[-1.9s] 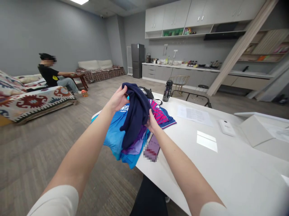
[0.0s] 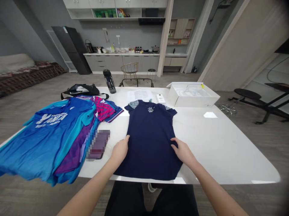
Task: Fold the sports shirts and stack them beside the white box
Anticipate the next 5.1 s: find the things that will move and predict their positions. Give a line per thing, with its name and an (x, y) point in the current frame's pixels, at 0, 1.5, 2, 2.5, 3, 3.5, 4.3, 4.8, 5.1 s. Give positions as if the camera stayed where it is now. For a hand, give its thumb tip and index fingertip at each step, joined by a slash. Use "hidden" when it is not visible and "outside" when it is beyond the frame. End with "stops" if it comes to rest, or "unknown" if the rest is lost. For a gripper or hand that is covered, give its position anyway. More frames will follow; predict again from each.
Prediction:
left hand: (127, 142)/(130, 137) (124, 107)/(123, 107) (136, 104)/(134, 104) (134, 103)/(134, 103) (132, 104)/(132, 104) (133, 102)/(133, 102) (137, 108)/(135, 105) (155, 108)/(151, 108) (152, 105)/(150, 106)
right hand: (173, 145)/(170, 140) (178, 109)/(177, 107) (162, 103)/(165, 108) (158, 104)/(158, 105) (158, 106)/(158, 103) (158, 101)/(159, 102) (158, 109)/(160, 106) (160, 108)/(161, 105) (162, 109)/(164, 105)

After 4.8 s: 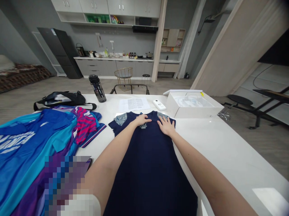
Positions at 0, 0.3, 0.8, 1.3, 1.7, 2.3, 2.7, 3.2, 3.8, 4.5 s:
navy sports shirt with gray patterned shoulders: (148, 155) (149, 154) (145, 164) (146, 166) (147, 171) (144, 171) (145, 159) (145, 160) (145, 163) (140, 167)
left hand: (152, 120)/(148, 120) (149, 117)/(146, 118) (153, 138)/(152, 129) (155, 160)/(150, 148) outside/(148, 191) (122, 206)/(121, 185) (116, 125)/(115, 121) (117, 122)/(114, 120) outside outside
right hand: (158, 121)/(159, 117) (160, 122)/(162, 117) (176, 171)/(185, 178) outside/(186, 202) outside (175, 208)/(175, 186) (173, 127)/(176, 124) (170, 121)/(172, 121) (169, 120)/(171, 121) (155, 104)/(155, 106)

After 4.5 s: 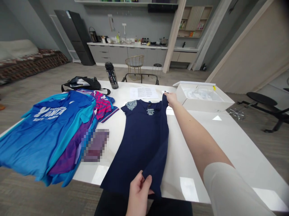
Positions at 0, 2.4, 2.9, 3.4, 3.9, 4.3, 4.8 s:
left hand: (151, 173)/(150, 181) (143, 182)/(150, 178) unknown
right hand: (164, 93)/(164, 95) (152, 103)/(152, 101) (154, 102)/(152, 101) (152, 103)/(151, 103) (152, 115)/(152, 113) (155, 114)/(155, 113) (155, 110)/(155, 107)

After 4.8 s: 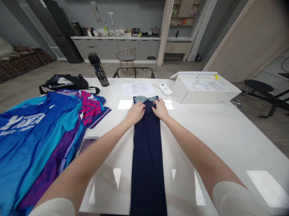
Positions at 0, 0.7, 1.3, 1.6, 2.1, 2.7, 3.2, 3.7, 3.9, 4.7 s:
navy sports shirt with gray patterned shoulders: (148, 144) (148, 153) (148, 130) (147, 113) (148, 114) (156, 112) outside (234, 137) (230, 134) (230, 132)
left hand: (145, 113)/(145, 111) outside/(152, 213) (148, 121)/(147, 115) (145, 99)/(143, 98) (142, 99)/(136, 95) (151, 95)/(148, 91) (250, 107)/(230, 102) (223, 113)/(214, 108) (211, 111)/(207, 104) (149, 120)/(151, 121)
right hand: (153, 107)/(153, 104) outside/(149, 195) (153, 116)/(152, 119) (151, 98)/(151, 98) (152, 98)/(156, 97) (163, 95)/(164, 91) (276, 108)/(268, 95) (233, 117)/(231, 114) (229, 115)/(231, 111) (154, 120)/(153, 119)

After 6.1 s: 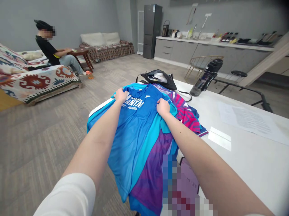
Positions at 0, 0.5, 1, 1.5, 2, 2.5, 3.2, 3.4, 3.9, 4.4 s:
blue Yantai Marathon shirt: (131, 123) (133, 125) outside hidden outside outside outside outside outside outside
right hand: (157, 104)/(158, 103) (167, 94)/(166, 94) unknown

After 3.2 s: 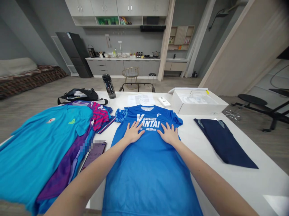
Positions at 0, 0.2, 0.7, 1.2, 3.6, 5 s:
blue Yantai Marathon shirt: (148, 151) (148, 149) (149, 146) (148, 146) (149, 153) (137, 155)
left hand: (143, 129)/(141, 122) (124, 114)/(120, 111) (121, 109)/(119, 109) (134, 118)/(134, 112) (192, 210)/(188, 214) (115, 194)/(109, 181)
right hand: (159, 128)/(162, 123) (174, 118)/(181, 118) (183, 115)/(184, 116) (180, 116)/(186, 113) unknown

